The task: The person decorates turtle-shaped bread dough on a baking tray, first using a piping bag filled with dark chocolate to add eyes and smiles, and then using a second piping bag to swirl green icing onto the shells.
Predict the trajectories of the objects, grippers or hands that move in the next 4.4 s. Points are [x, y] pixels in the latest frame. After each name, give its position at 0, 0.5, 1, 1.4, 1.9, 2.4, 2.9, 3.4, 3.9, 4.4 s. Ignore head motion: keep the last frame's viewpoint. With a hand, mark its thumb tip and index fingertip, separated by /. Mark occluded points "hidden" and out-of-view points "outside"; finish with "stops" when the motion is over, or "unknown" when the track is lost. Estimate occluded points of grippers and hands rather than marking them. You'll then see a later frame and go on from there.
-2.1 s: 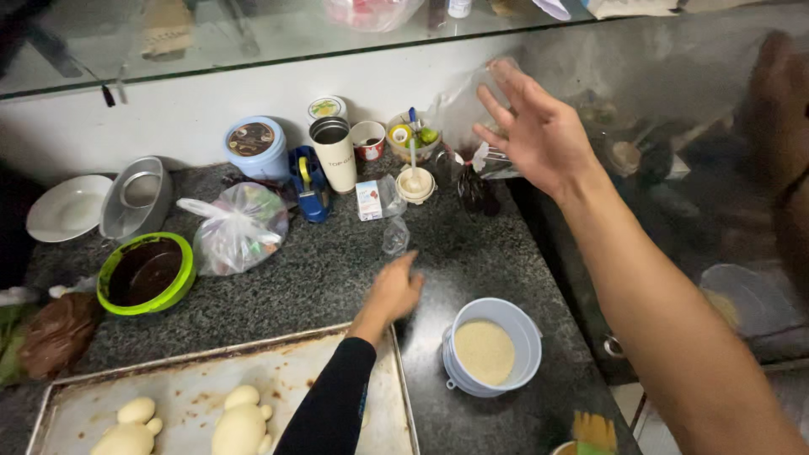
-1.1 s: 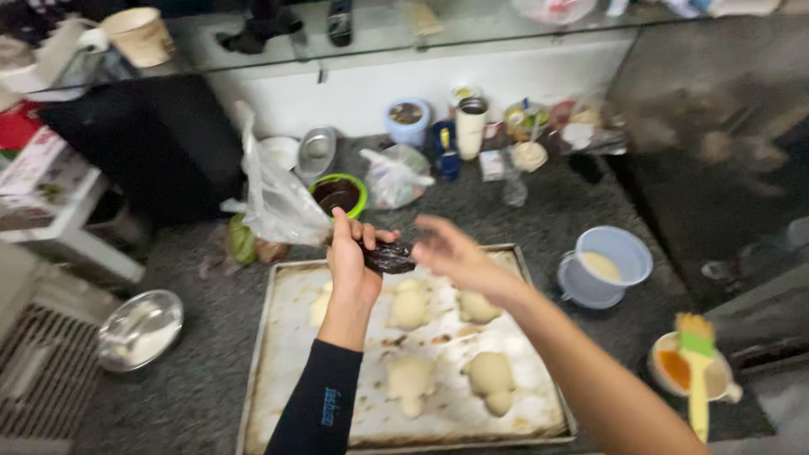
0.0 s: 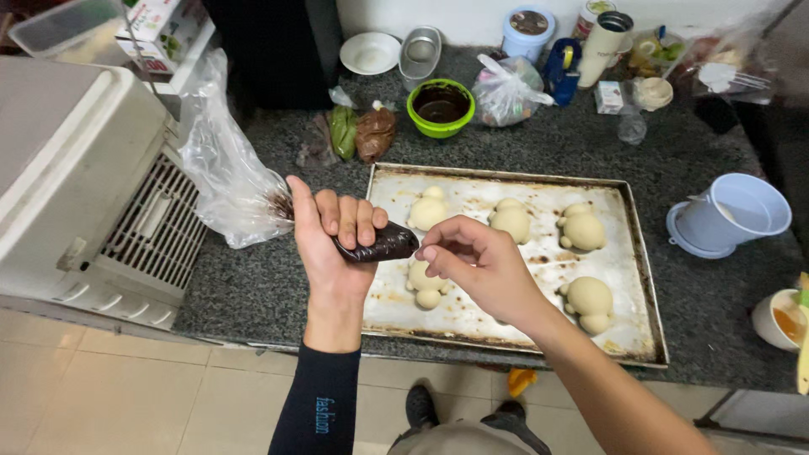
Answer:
piping bag of dark chocolate: [373, 244] [383, 245] [385, 249] [368, 241] [378, 244] [387, 249] [439, 273] [445, 303] [362, 325] [315, 319]
left hand: [284, 180]/[325, 228] [294, 178]/[335, 229] [301, 180]/[346, 232] [274, 187]/[323, 220] [276, 185]/[326, 228] [296, 181]/[344, 232] [435, 215]/[467, 235] [399, 264]/[449, 295] [267, 288]/[331, 293] [221, 263]/[258, 322]
right hand: [430, 255]/[427, 247] [438, 254]/[437, 243] [442, 259]/[436, 255] [448, 249]/[444, 248] [449, 247]/[444, 252] [441, 254]/[434, 253] [430, 295]/[424, 286] [468, 294]/[446, 290] [453, 289]/[438, 292] [392, 307]/[389, 302]

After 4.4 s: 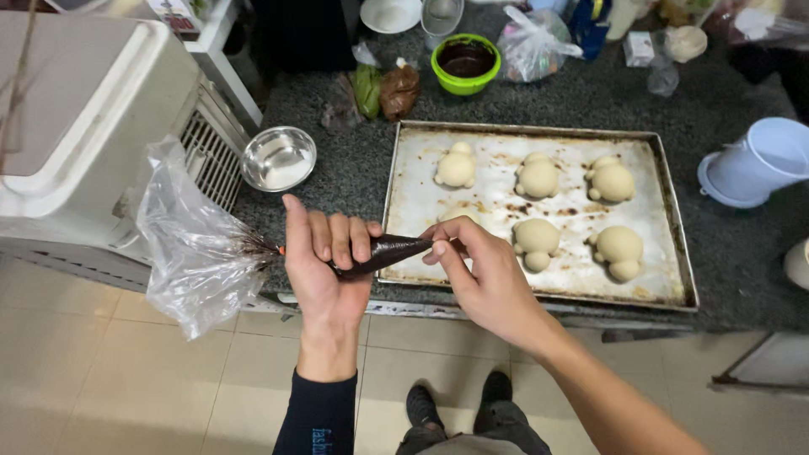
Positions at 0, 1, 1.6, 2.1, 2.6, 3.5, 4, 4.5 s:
piping bag of dark chocolate: [367, 254] [439, 299] [419, 310] [416, 293] [424, 295] stops
left hand: [281, 199]/[316, 255] [356, 249]/[388, 293] [394, 292]/[398, 279] [381, 280]/[410, 290] [396, 283]/[422, 288] stops
right hand: [438, 245]/[433, 242] [524, 287]/[532, 275] [450, 298]/[428, 311] [448, 280]/[442, 281] [446, 274]/[444, 289] stops

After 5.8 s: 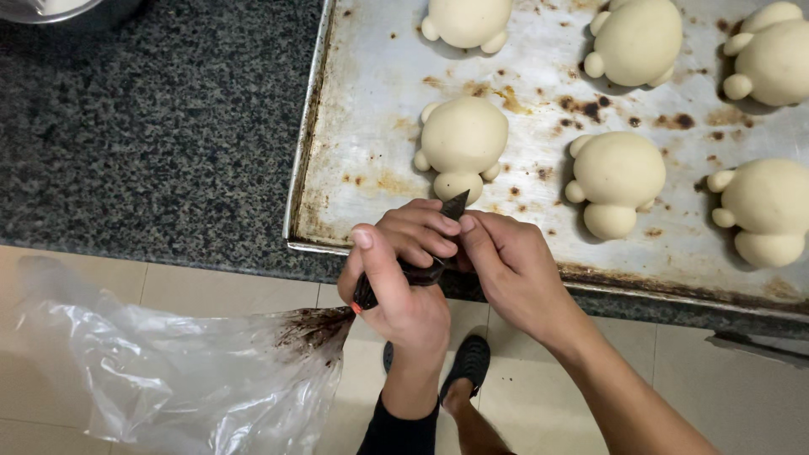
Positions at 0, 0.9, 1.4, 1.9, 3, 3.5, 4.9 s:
piping bag of dark chocolate: [413, 264] [408, 270] [403, 278] [410, 273] [399, 272] [392, 274] [390, 254]
left hand: [359, 231]/[416, 257] [350, 240]/[410, 261] [351, 242]/[408, 270] [359, 231]/[413, 264] [344, 235]/[400, 266] [332, 237]/[391, 267] [330, 211]/[391, 246]
right hand: [465, 222]/[460, 245] [464, 225]/[465, 253] [462, 236]/[472, 259] [467, 236]/[470, 260] [454, 236]/[466, 263] [446, 235]/[460, 267] [448, 223]/[453, 256]

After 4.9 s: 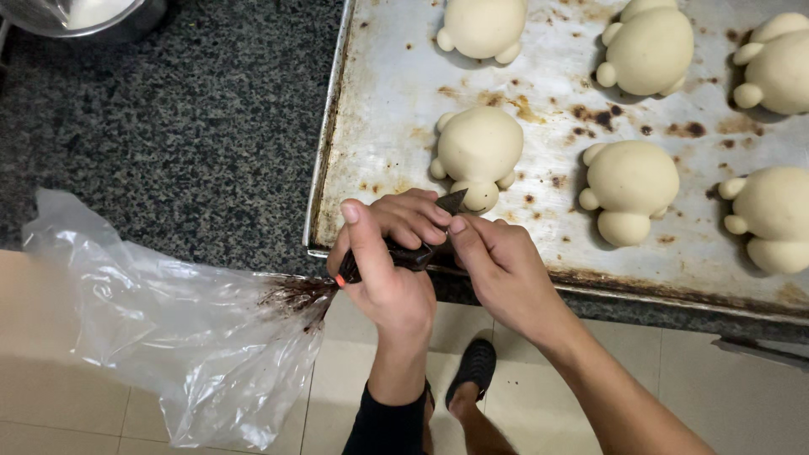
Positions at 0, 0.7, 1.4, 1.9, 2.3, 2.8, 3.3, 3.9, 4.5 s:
piping bag of dark chocolate: [402, 252] [403, 252] [429, 248] [432, 246] [430, 247] [417, 264] [548, 338] [601, 318] [595, 300]
left hand: [347, 209]/[404, 242] [345, 208]/[403, 242] [388, 203]/[441, 241] [397, 199]/[450, 237] [394, 199]/[444, 240] [362, 226]/[427, 259] [482, 299]/[543, 330] [612, 290]/[643, 312] [608, 263]/[638, 293]
right hand: [456, 222]/[462, 254] [453, 222]/[458, 255] [477, 219]/[478, 252] [475, 218]/[472, 250] [473, 219]/[472, 251] [486, 223]/[478, 248] [621, 291]/[591, 279] [623, 276]/[606, 281] [615, 265]/[597, 276]

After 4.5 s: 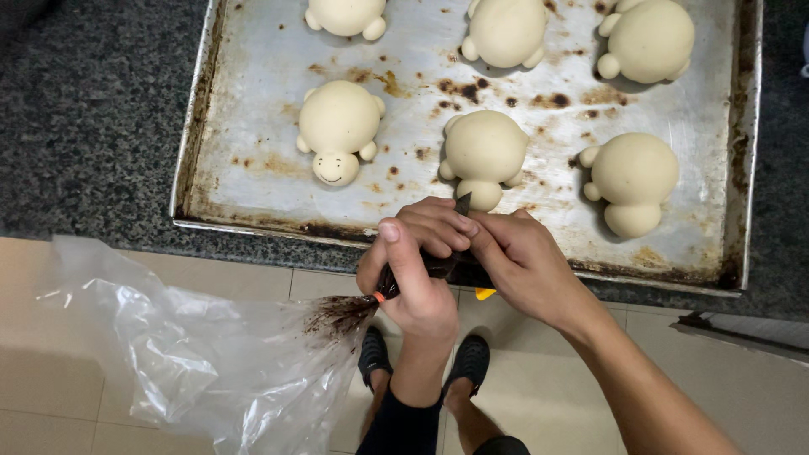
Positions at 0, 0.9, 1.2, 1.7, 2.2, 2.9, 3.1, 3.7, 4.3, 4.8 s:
piping bag of dark chocolate: [429, 260] [429, 271] [448, 266] [452, 264] [444, 270] [437, 272] [437, 271] [438, 269] [433, 271] [427, 271]
left hand: [390, 223]/[441, 250] [389, 237]/[442, 261] [419, 227]/[465, 254] [423, 223]/[468, 255] [409, 232]/[458, 259] [400, 229]/[451, 263] [402, 227]/[452, 260] [399, 223]/[449, 259] [392, 229]/[442, 262] [387, 230]/[437, 260]
right hand: [469, 227]/[463, 239] [486, 236]/[474, 240] [493, 234]/[479, 238] [493, 232]/[483, 244] [490, 238]/[478, 242] [486, 242]/[483, 255] [485, 242]/[483, 257] [483, 240]/[482, 255] [479, 243]/[486, 266] [476, 242]/[486, 265]

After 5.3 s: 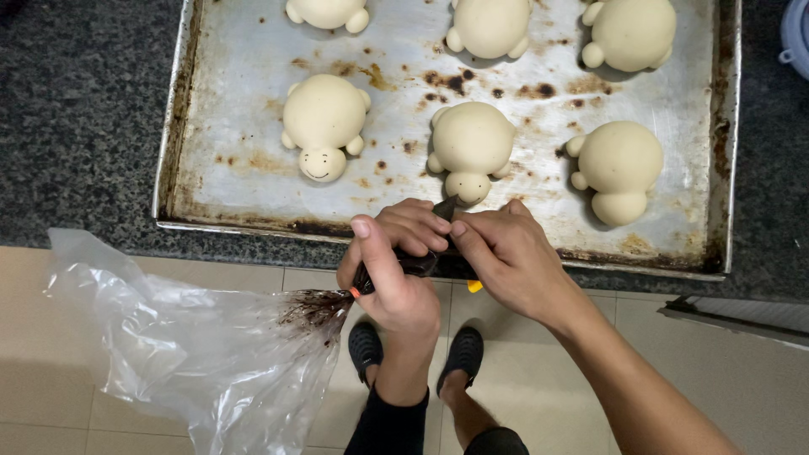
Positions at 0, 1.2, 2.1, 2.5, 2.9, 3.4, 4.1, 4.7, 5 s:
piping bag of dark chocolate: [408, 259] [411, 242] [413, 252] [435, 248] [440, 248] [438, 247] [428, 251] [443, 369] [598, 401]
left hand: [356, 224]/[417, 250] [365, 198]/[421, 232] [369, 212]/[428, 244] [403, 203]/[453, 239] [411, 201]/[457, 240] [409, 198]/[454, 237] [395, 207]/[449, 243] [369, 316]/[443, 349] [544, 354]/[596, 375]
right hand: [455, 228]/[468, 255] [456, 216]/[454, 242] [470, 221]/[466, 235] [474, 222]/[458, 228] [475, 223]/[457, 223] [476, 223]/[456, 223] [471, 222]/[460, 234] [597, 287]/[571, 283] [659, 297]/[628, 289]

